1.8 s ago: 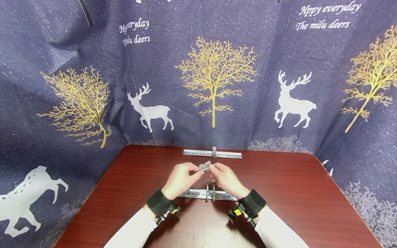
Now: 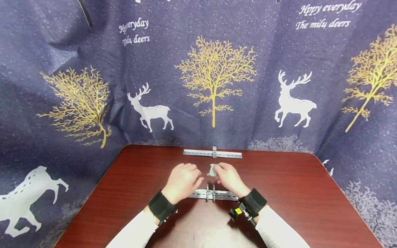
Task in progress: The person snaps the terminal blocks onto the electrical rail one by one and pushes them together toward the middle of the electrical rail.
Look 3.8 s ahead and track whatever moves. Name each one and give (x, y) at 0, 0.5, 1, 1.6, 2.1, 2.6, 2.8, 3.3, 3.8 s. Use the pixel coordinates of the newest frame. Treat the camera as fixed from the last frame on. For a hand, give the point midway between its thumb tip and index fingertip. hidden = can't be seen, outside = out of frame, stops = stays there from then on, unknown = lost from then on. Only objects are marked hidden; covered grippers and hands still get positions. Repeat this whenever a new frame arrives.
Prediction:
gray terminal block: (212, 170) (216, 173) (218, 177) (220, 185) hidden hidden hidden (220, 196) (220, 195)
left hand: (200, 178) (202, 190) (201, 198) stops
right hand: (214, 171) (218, 171) (220, 175) (220, 182) (220, 186) (220, 189) stops

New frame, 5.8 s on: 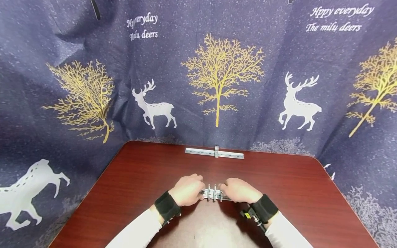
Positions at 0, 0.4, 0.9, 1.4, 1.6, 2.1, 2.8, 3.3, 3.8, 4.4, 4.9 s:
gray terminal block: (221, 194) (222, 194) (221, 193) (218, 193) (217, 193) (216, 193) (216, 193) (216, 193) (216, 193) (216, 189) (217, 178)
gray terminal block: (208, 193) (208, 193) (209, 193) (210, 193) (212, 193) (213, 193) (212, 193) (212, 193) (213, 193) (213, 189) (214, 178)
gray terminal block: (215, 193) (215, 193) (215, 193) (215, 193) (215, 193) (215, 193) (215, 193) (215, 193) (214, 193) (214, 189) (215, 179)
slotted silver metal rail: (212, 194) (212, 194) (212, 194) (212, 194) (212, 194) (212, 194) (212, 194) (212, 194) (213, 194) (214, 191) (215, 181)
left hand: (202, 198) (201, 197) (204, 197) (205, 198) (207, 200) (207, 201) (187, 191) (179, 195) (180, 195) (181, 192) (183, 180)
right hand: (223, 192) (224, 194) (224, 199) (221, 198) (219, 197) (218, 197) (238, 194) (245, 197) (246, 200) (246, 196) (244, 186)

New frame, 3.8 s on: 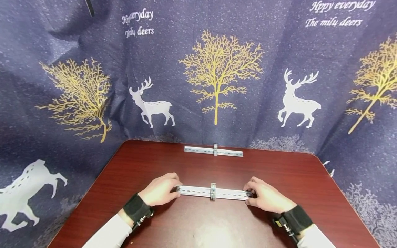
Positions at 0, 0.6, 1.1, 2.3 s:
gray terminal block: (215, 192) (215, 188) (216, 177) hidden
gray terminal block: (212, 192) (212, 188) (213, 177) hidden
gray terminal block: (213, 192) (213, 188) (214, 177) hidden
slotted silver metal rail: (212, 193) (213, 190) (214, 179) hidden
left hand: (179, 194) (180, 190) (182, 179) unknown
right hand: (245, 199) (245, 195) (243, 184) unknown

